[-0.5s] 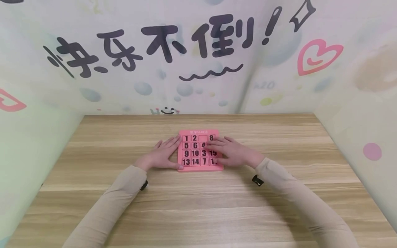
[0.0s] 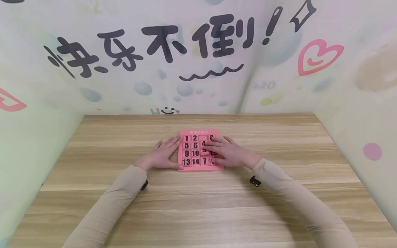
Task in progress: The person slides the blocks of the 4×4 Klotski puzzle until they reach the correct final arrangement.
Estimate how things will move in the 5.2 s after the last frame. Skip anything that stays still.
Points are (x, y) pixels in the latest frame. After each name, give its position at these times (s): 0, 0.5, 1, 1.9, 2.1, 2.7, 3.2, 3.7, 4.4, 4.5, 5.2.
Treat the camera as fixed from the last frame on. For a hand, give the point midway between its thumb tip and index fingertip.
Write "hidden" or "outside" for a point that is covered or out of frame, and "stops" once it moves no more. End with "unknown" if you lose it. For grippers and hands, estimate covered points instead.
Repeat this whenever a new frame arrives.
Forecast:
pink number 7 tile: (205, 161) (205, 161) (205, 161) (205, 161) (205, 161) (205, 161) (205, 161) (205, 161) (204, 153) stops
right hand: (207, 153) (207, 153) (206, 147) (207, 159) (209, 161) (208, 154) (209, 157) (211, 168) (209, 162) (209, 162) (218, 166)

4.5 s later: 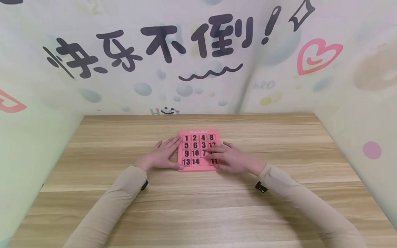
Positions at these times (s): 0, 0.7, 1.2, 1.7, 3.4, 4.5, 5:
pink number 11 tile: (214, 162) (214, 161) (214, 161) (213, 161) (205, 161) stops
pink number 15 tile: (213, 153) (213, 153) (213, 153) (213, 153) (213, 155) (214, 161) (214, 161)
right hand: (209, 161) (218, 166) (221, 167) (220, 168) (216, 162) (217, 155) (216, 153)

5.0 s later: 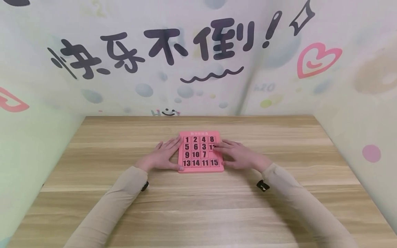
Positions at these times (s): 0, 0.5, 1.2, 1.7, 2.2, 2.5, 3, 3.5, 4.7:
pink number 4 tile: (203, 139) (203, 139) (203, 139) (203, 139) (203, 139) (203, 139) (203, 139) (204, 139) (212, 139)
right hand: (217, 155) (216, 155) (219, 163) (216, 151) (216, 145) (217, 149) (216, 151) (206, 147) (211, 153)

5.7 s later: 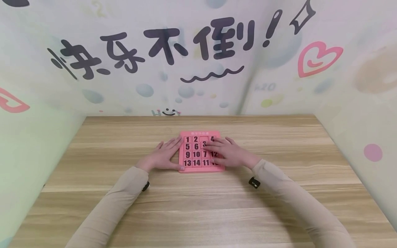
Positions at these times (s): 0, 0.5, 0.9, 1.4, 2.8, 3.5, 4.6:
pink number 7 tile: (205, 154) (205, 154) (205, 154) (205, 154) (205, 146) stops
pink number 11 tile: (206, 163) (206, 163) (206, 163) (206, 163) (206, 163) (206, 162) (205, 154)

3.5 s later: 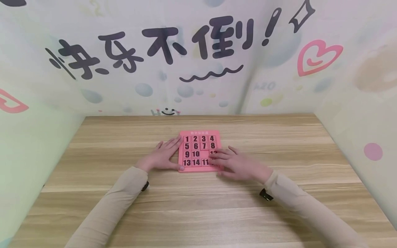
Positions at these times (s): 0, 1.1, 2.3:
pink number 11 tile: (205, 162) (205, 154) (205, 154)
pink number 15 tile: (214, 162) (214, 162) (205, 162)

